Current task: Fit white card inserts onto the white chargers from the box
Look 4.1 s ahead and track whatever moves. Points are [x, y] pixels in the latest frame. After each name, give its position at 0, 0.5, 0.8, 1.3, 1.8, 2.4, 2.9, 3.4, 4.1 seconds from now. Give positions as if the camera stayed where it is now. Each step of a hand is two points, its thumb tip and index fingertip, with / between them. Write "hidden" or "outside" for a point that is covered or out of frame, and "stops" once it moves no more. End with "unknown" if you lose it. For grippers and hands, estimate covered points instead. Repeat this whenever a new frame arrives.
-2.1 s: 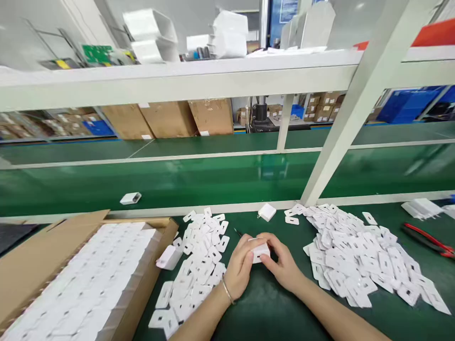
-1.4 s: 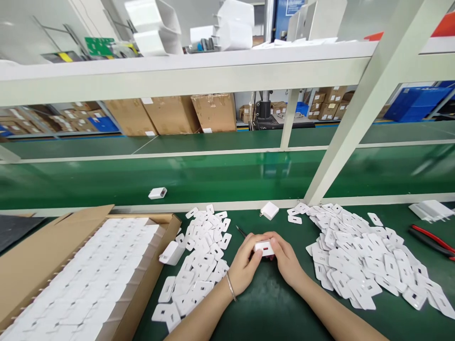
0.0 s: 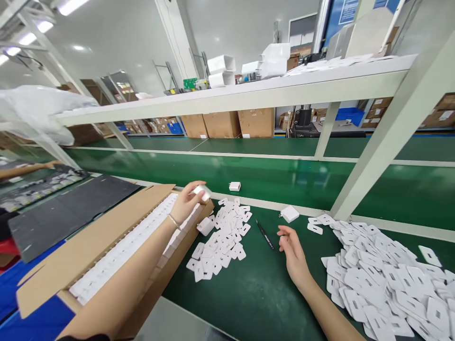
white charger: [235, 187] [235, 187] [235, 187] [235, 187] [235, 187] [278, 203] [291, 207] stops
left hand: [206, 189]/[205, 185] [204, 196]/[200, 194] [203, 196]/[198, 196] [204, 197]/[201, 194] [206, 200]/[206, 194] [206, 199]/[206, 191] [207, 200]/[196, 191] [205, 201]/[196, 188] [194, 214]/[201, 202]
right hand: [283, 234]/[278, 228] [279, 232]/[277, 231] [277, 233]/[275, 232] [278, 233]/[276, 232] [281, 200]/[288, 190] [285, 203]/[291, 199] [276, 232]/[275, 225] [279, 236]/[277, 230] [279, 236]/[277, 229]

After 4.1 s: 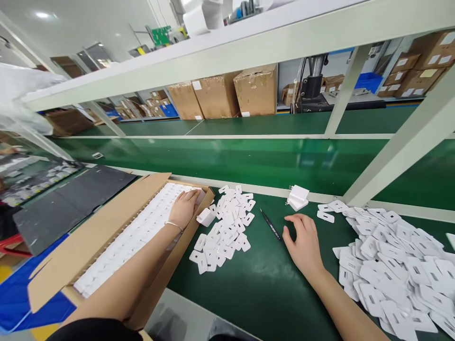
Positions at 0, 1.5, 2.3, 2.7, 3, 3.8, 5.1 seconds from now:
white charger: [299, 193] [277, 230] [274, 237] [275, 242] [275, 250] stops
black tweezers: [270, 224] [270, 224] [270, 224] [297, 218] [299, 213] [313, 254] [309, 251]
white slotted card insert: [326, 217] [299, 222] [296, 218] stops
left hand: [194, 203]/[202, 190] [270, 223]/[284, 228] [268, 220]/[277, 239] [266, 222]/[281, 242] [268, 223]/[273, 250] [268, 225]/[267, 249] [272, 229]/[266, 250]
right hand: [287, 227]/[285, 220] [301, 227]/[298, 216] [271, 239]/[267, 232] [299, 227]/[287, 217] [305, 219]/[307, 209] [302, 249]/[296, 248] [297, 246]/[292, 249]

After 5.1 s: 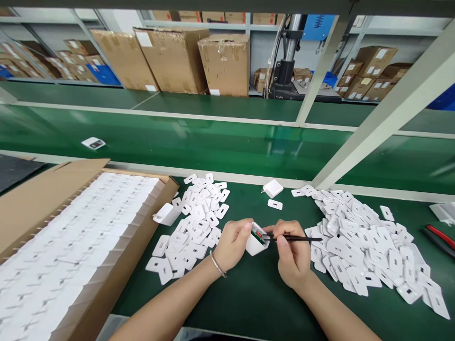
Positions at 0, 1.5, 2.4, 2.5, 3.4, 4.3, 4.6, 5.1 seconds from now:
white charger: [257, 239] [252, 222] [256, 223] [255, 223] [258, 223] [221, 206] [228, 206] [238, 215]
white charger: [93, 143] [93, 143] [93, 143] [93, 143] [93, 143] [93, 143] [231, 150] [264, 183]
black tweezers: [291, 238] [254, 229] stops
white slotted card insert: [275, 204] [254, 219] [257, 223] [256, 223] [260, 223] [231, 206] [237, 206] [244, 215]
left hand: [251, 220]/[245, 242] [248, 213]/[257, 213] [251, 216]/[262, 213] [251, 216]/[262, 212] [251, 219]/[266, 212] [229, 207]/[237, 198] [234, 205]/[244, 201] [251, 212]/[254, 208]
right hand: [279, 235]/[274, 238] [260, 224]/[258, 210] [264, 217]/[258, 213] [263, 217]/[257, 213] [265, 218]/[259, 211] [252, 165]/[257, 159] [245, 161]/[250, 154] [279, 194]/[281, 178]

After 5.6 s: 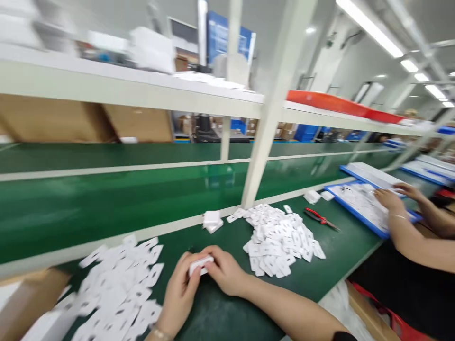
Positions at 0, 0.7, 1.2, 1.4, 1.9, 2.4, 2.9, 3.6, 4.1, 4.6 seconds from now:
white charger: [201, 265] [173, 267] hidden hidden hidden hidden hidden hidden hidden hidden
white charger: [211, 218] [211, 218] [211, 218] [211, 218] [211, 218] [211, 218] [214, 214] [201, 247] [194, 268] [198, 278]
black tweezers: [196, 268] [196, 268] [196, 268] [196, 268] [196, 268] [196, 268] [196, 268] hidden hidden [219, 237]
white slotted card insert: [201, 264] [165, 269] hidden hidden hidden hidden hidden hidden hidden hidden
white slotted card insert: hidden hidden [244, 243] [244, 243] [235, 246] [225, 250] [230, 239] [220, 247] [221, 242] [221, 242]
left hand: [200, 265]/[205, 257] [177, 272]/[162, 255] unknown
right hand: [205, 264]/[202, 257] [225, 248]/[229, 222] [216, 265]/[213, 249] [211, 262]/[210, 245] [213, 257]/[212, 244] [226, 247]/[221, 242] [229, 239]/[228, 229] [221, 252]/[219, 239] [203, 276]/[197, 269] [226, 240]/[215, 235]

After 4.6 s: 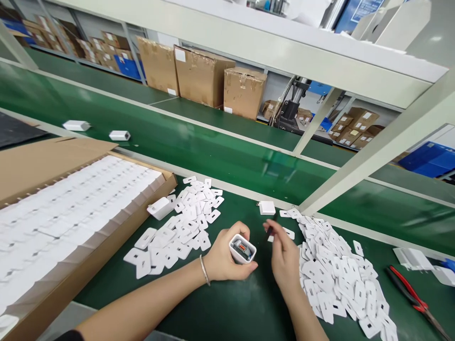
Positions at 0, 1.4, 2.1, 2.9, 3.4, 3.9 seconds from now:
white charger: [242, 250] [246, 256] [246, 254] [246, 254] [247, 256] [239, 223]
black tweezers: [271, 227] [284, 269] [284, 266] [282, 266] [289, 265] [265, 250]
left hand: [254, 265]/[244, 245] [252, 267]/[248, 249] [254, 267]/[247, 248] [253, 264]/[247, 249] [254, 265]/[247, 248] [251, 231]/[243, 221]
right hand: [274, 234]/[266, 222] [262, 260]/[257, 260] [263, 259]/[258, 259] [263, 260]/[256, 259] [268, 258]/[260, 261] [268, 240]/[256, 229]

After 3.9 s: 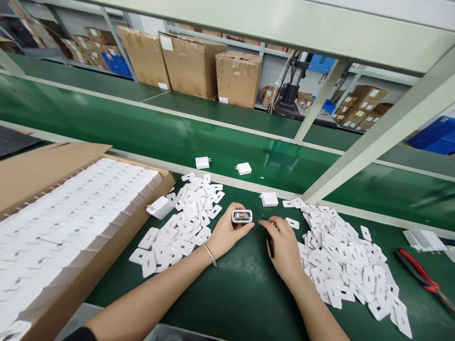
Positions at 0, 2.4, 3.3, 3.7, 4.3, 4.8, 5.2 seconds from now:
white charger: [242, 217] [254, 223] [257, 222] [255, 221] [246, 215] [249, 222] [251, 223]
white charger: [244, 169] [323, 173] [318, 180] [303, 184] [273, 191] [277, 192] [277, 192]
white charger: [203, 163] [203, 163] [302, 181] [287, 188] [265, 198] [273, 200] [273, 200]
white slotted card insert: hidden [253, 219] [256, 220] [254, 219] [244, 213] [248, 223] [251, 224]
left hand: [254, 224]/[245, 214] [247, 209]/[252, 220] [250, 211]/[255, 219] [247, 210]/[253, 219] [239, 203]/[248, 214] [243, 210]/[250, 218] [246, 214]/[252, 217]
right hand: [272, 232]/[259, 221] [314, 170]/[320, 167] [312, 178]/[312, 177] unknown

